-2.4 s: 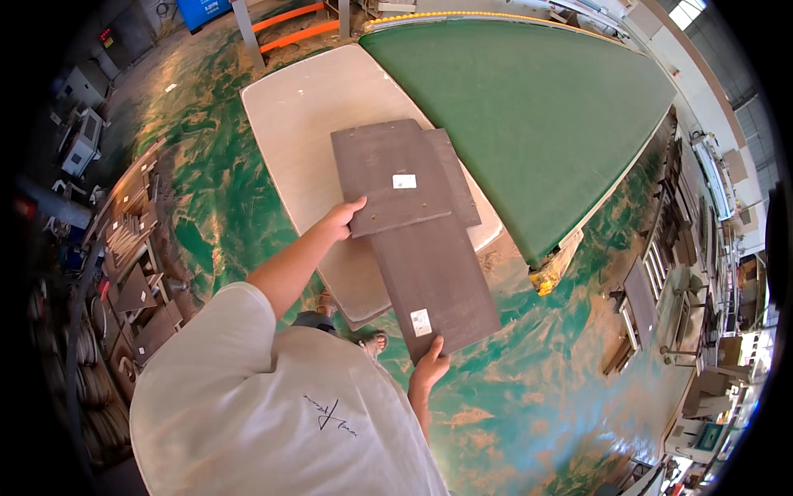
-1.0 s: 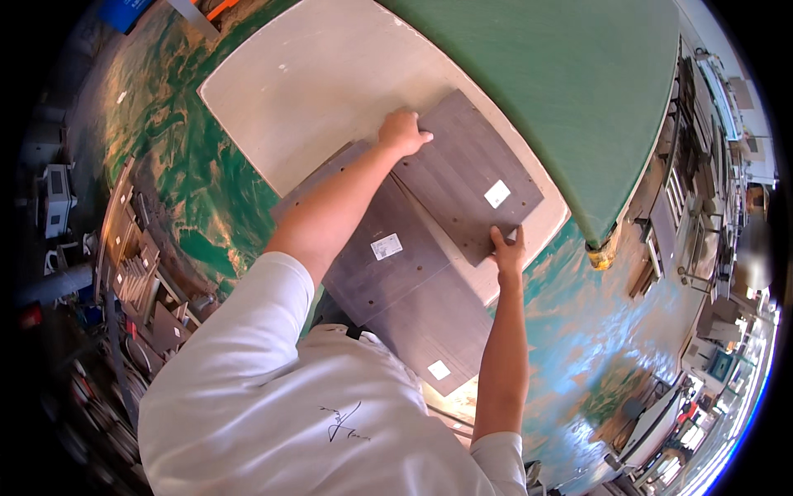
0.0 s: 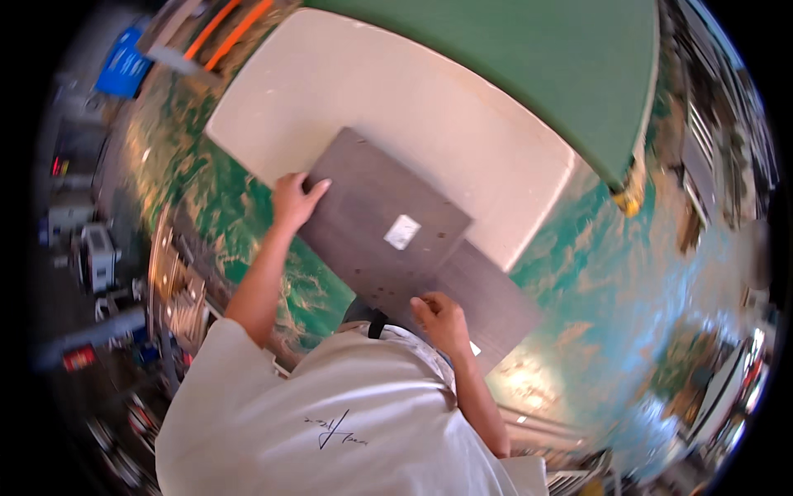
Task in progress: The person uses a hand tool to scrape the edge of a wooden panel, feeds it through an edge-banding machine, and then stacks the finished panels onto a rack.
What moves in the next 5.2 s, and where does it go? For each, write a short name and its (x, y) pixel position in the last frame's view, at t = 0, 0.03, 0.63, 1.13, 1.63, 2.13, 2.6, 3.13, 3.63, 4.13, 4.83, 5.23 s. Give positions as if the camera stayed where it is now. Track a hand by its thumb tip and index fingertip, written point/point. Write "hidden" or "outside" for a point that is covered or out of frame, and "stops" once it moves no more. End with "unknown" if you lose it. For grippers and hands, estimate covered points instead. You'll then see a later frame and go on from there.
small brown drilled panel with label: (382, 221) (378, 220) (420, 293) (509, 325) (667, 286) (705, 262) (715, 188) (717, 112) (693, 57) (682, 25) (678, 9) (678, 14)
long brown panel with corner label: (486, 301) (486, 301) (505, 310) (557, 314) (647, 347) (661, 344) (707, 265) (718, 188) (716, 107) (706, 67) (699, 40) (697, 42)
left hand: (328, 184)/(309, 173) (324, 182)/(304, 170) (355, 253)/(348, 250) (445, 289)/(436, 274) (657, 234)/(639, 221) (706, 231)/(687, 220) (704, 159)/(687, 155) (706, 89)/(694, 89) (675, 37)/(670, 43) (669, 8)/(664, 13) outside (668, 2)/(664, 6)
right hand: (421, 300)/(429, 297) (440, 303)/(447, 301) (568, 332)/(560, 339) (617, 339)/(604, 341) (674, 366)/(662, 362) (681, 362)/(667, 364) (728, 277)/(716, 285) (738, 201)/(729, 206) (733, 111)/(730, 120) (723, 77)/(720, 83) (713, 50)/(712, 55) (709, 53)/(708, 58)

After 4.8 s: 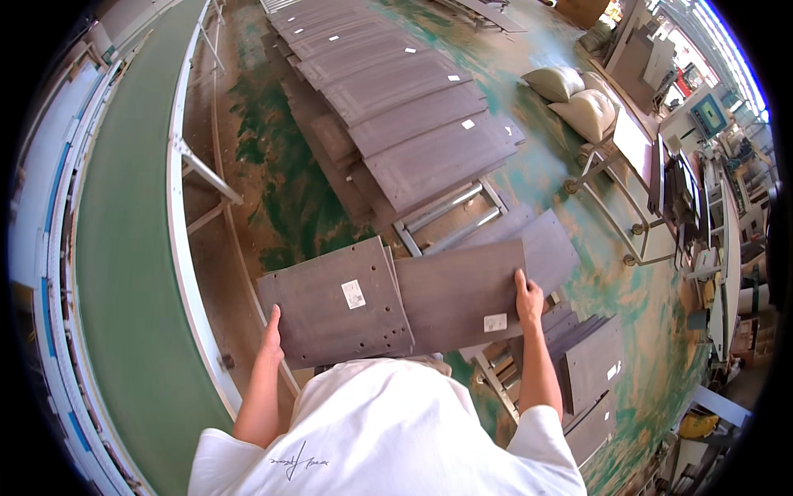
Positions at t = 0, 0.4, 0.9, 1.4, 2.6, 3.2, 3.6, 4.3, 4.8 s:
small brown drilled panel with label: (335, 305) (339, 250) (392, 188) (415, 169) (428, 199) (441, 219) (443, 218) (591, 333) (604, 353)
long brown panel with corner label: (461, 295) (441, 221) (454, 129) (474, 118) stops
large brown panel with middle label: (535, 254) (535, 254) (535, 254) (535, 254) (535, 254) (520, 272) (524, 272) (513, 287) (505, 280)
left hand: (276, 308)/(292, 311) (293, 239)/(304, 255) (350, 192)/(355, 211) (387, 182)/(382, 201) (410, 183)/(400, 192) (427, 196)/(413, 206) (428, 192)/(411, 204) (595, 310)/(579, 311) (587, 327)/(577, 319)
right hand: (517, 271)/(522, 290) (490, 215)/(496, 236) (499, 139)/(511, 142) (432, 178)/(453, 192) (439, 221)/(442, 239) (503, 337)/(489, 346) (498, 344)/(477, 353) (464, 345)/(441, 350) (450, 333)/(427, 334)

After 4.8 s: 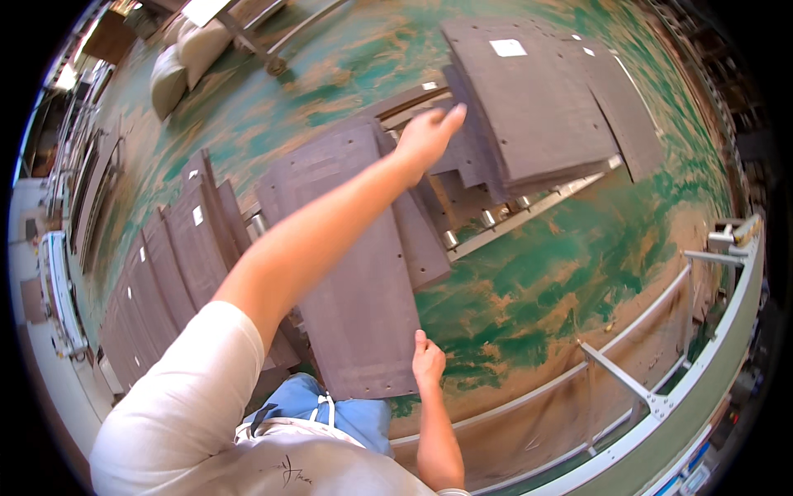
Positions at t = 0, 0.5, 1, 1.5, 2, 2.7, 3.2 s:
large brown panel with middle label: (351, 267) (302, 256) (207, 295) (214, 287) (198, 291) stops
left hand: (462, 116)/(443, 121) (271, 338)/(300, 344) (210, 352)/(219, 358) (231, 361)/(246, 368) (225, 361)/(247, 371) (225, 359)/(248, 370) (278, 341)/(294, 352)
right hand: (422, 330)/(421, 347) (386, 303)/(397, 312) (248, 322)/(262, 327) (244, 276)/(258, 257) (211, 303)/(212, 282) (238, 318)/(242, 304) (390, 258)/(400, 249)

